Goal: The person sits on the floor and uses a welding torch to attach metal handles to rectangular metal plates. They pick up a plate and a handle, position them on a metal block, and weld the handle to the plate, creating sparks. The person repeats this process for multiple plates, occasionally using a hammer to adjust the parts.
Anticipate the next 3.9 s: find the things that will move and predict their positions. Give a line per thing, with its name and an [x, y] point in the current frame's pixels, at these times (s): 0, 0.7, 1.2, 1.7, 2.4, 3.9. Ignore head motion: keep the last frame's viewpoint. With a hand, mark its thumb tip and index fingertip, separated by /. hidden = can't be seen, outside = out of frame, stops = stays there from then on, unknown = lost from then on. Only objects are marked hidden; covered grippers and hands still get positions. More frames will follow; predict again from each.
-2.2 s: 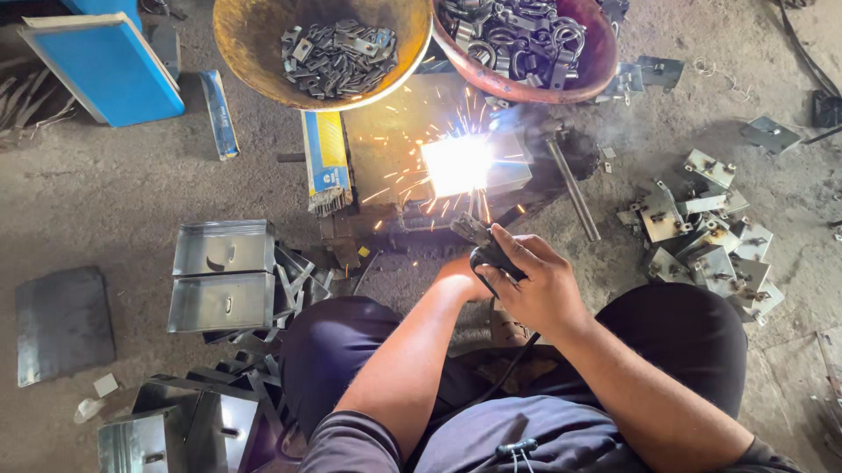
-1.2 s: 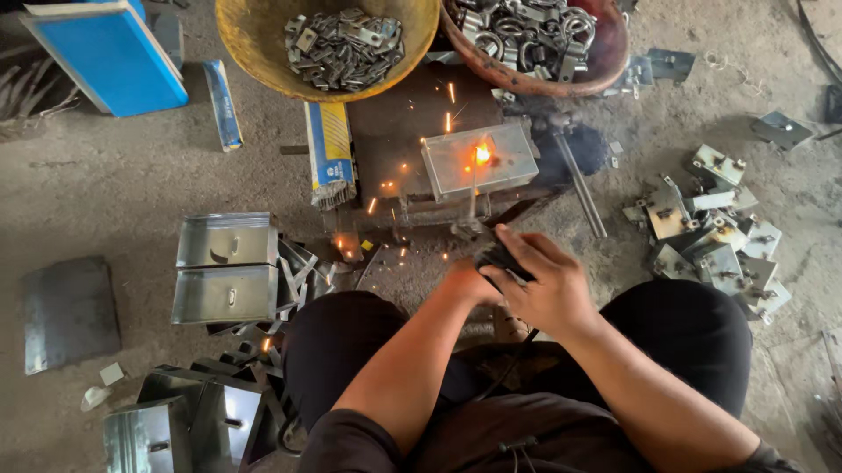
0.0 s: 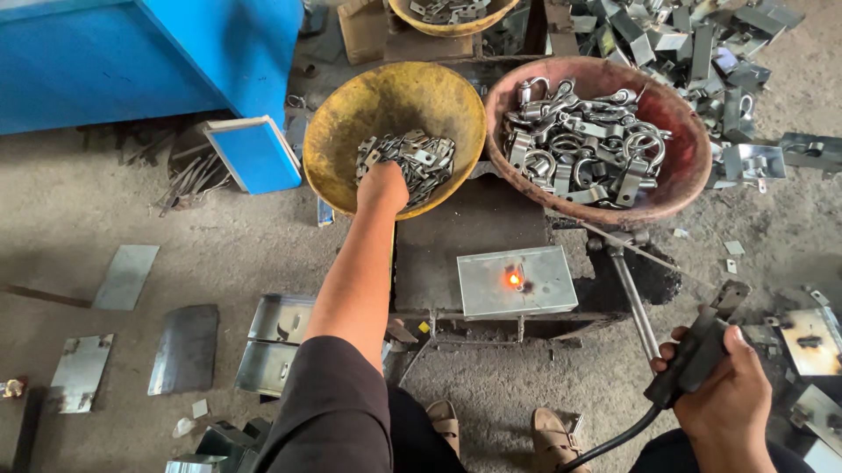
black welding electrode holder with rod: [697, 352] [697, 359] [682, 360] [660, 382] [597, 403] [598, 394]
small metal tab with hole: hidden hidden [433, 270] [476, 305] [478, 309] [467, 321]
left hand: [398, 183]/[396, 178] [411, 173]/[411, 170] [443, 271]/[443, 270] [471, 315]/[476, 314] [473, 316]/[478, 324] [471, 318]/[473, 323]
right hand: [738, 330]/[700, 315] [737, 336]/[699, 321] [716, 336]/[697, 335] [675, 363]/[667, 346] [565, 426]/[607, 373] [566, 414]/[604, 363]

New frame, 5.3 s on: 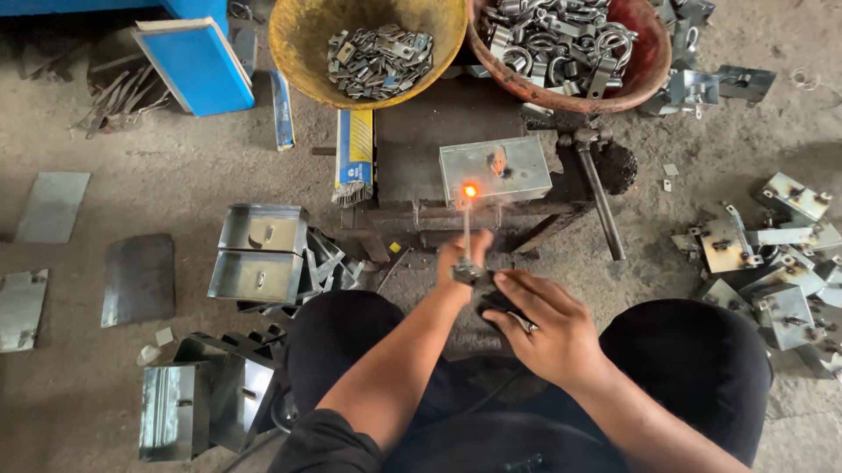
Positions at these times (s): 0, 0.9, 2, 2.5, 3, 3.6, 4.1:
black welding electrode holder with rod: [495, 293] [438, 287] [444, 289] [652, 235] [678, 229] [699, 229] [672, 227]
rectangular galvanized metal box plate: [495, 171] [495, 171] [495, 171] [495, 171] [499, 168] [517, 168] [450, 154]
small metal tab with hole: [463, 201] [463, 201] [463, 201] [463, 201] [445, 196] [459, 151] [471, 113]
left hand: [485, 226]/[481, 249] [508, 237]/[516, 244] [511, 283]/[521, 278] [521, 290]/[508, 280] [552, 197]/[557, 149] [548, 207]/[561, 149] [419, 121]/[393, 156]
right hand: [489, 313]/[502, 275] [436, 305]/[434, 273] [437, 302]/[439, 265] [677, 219]/[660, 209] [727, 215]/[692, 206] [742, 218]/[708, 209] [711, 210]/[680, 208]

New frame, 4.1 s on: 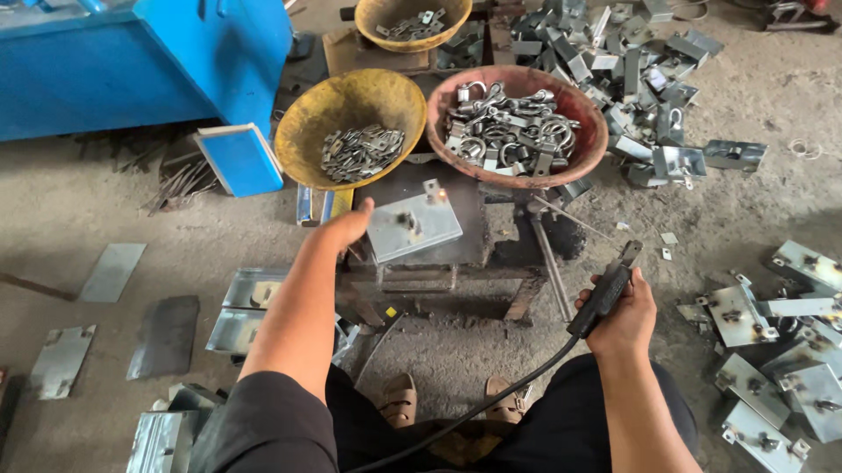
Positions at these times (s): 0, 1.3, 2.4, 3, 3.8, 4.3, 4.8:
black welding electrode holder with rod: [606, 289] [570, 292] [491, 297] [460, 301] [459, 300] [464, 300] [465, 306]
rectangular galvanized metal box plate: [412, 225] [425, 239] stops
small metal tab with hole: [433, 191] [449, 208] stops
left hand: [381, 198]/[366, 227] [414, 329]/[415, 320] [390, 276]/[396, 279] [394, 273]/[398, 281] [392, 274]/[397, 282] [396, 278]/[398, 280] [398, 278]/[400, 281]
right hand: [640, 273]/[612, 271] [593, 267]/[575, 274] [476, 305]/[499, 270] [436, 325]/[463, 276] [437, 320]/[462, 275] stops

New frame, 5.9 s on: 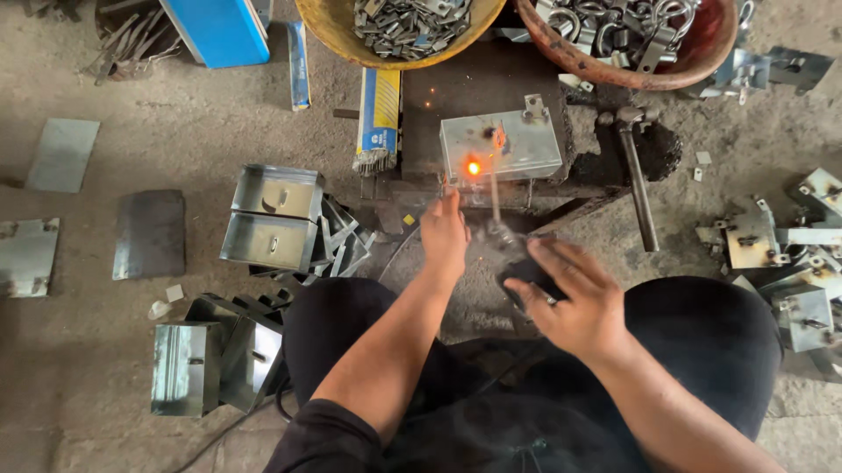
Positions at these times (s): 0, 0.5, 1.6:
black welding electrode holder with rod: [533, 271] [458, 270] [446, 269]
left hand: [458, 194]/[465, 206] [515, 273]/[515, 261] [507, 279]/[510, 273]
right hand: [510, 283]/[533, 244] [448, 287]/[455, 252] [437, 281]/[443, 247]

